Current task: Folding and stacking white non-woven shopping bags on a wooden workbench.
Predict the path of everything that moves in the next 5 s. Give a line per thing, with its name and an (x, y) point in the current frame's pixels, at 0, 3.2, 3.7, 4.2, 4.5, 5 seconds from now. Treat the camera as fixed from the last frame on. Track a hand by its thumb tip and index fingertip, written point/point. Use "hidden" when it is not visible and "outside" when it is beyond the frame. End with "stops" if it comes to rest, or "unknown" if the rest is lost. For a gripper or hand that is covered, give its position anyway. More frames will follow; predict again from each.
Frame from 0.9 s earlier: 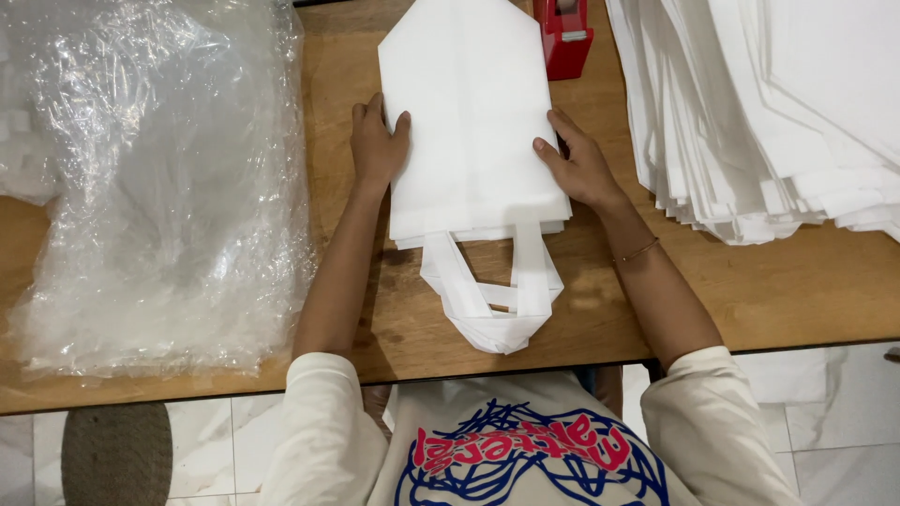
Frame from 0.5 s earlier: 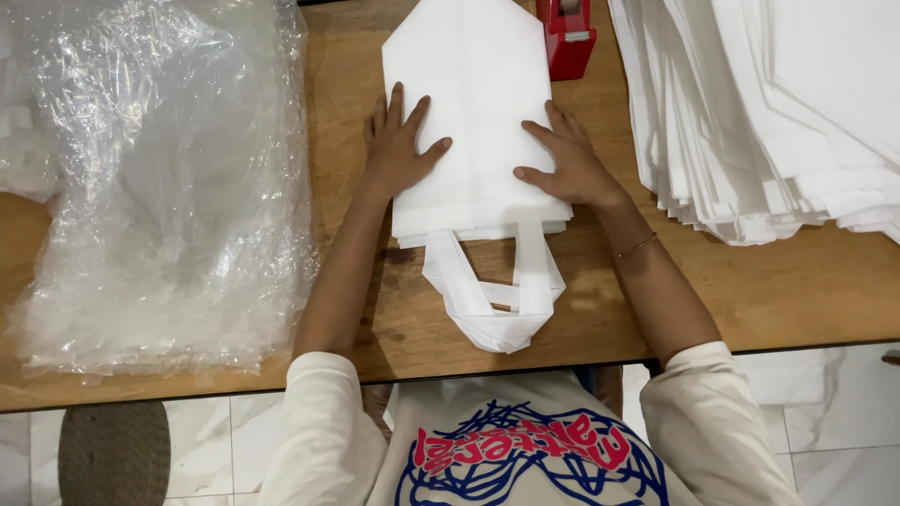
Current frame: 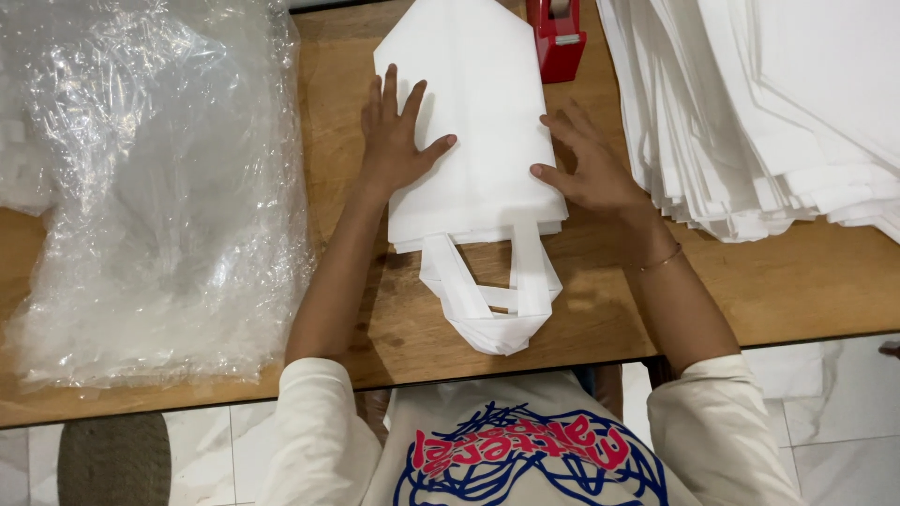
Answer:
white non-woven shopping bag: hidden (655, 49) (475, 51) (466, 76) (472, 120) (468, 126)
left hand: (456, 138)/(425, 83) (709, 99)/(687, 38) outside outside (408, 80)/(373, 38) (407, 94)/(375, 61)

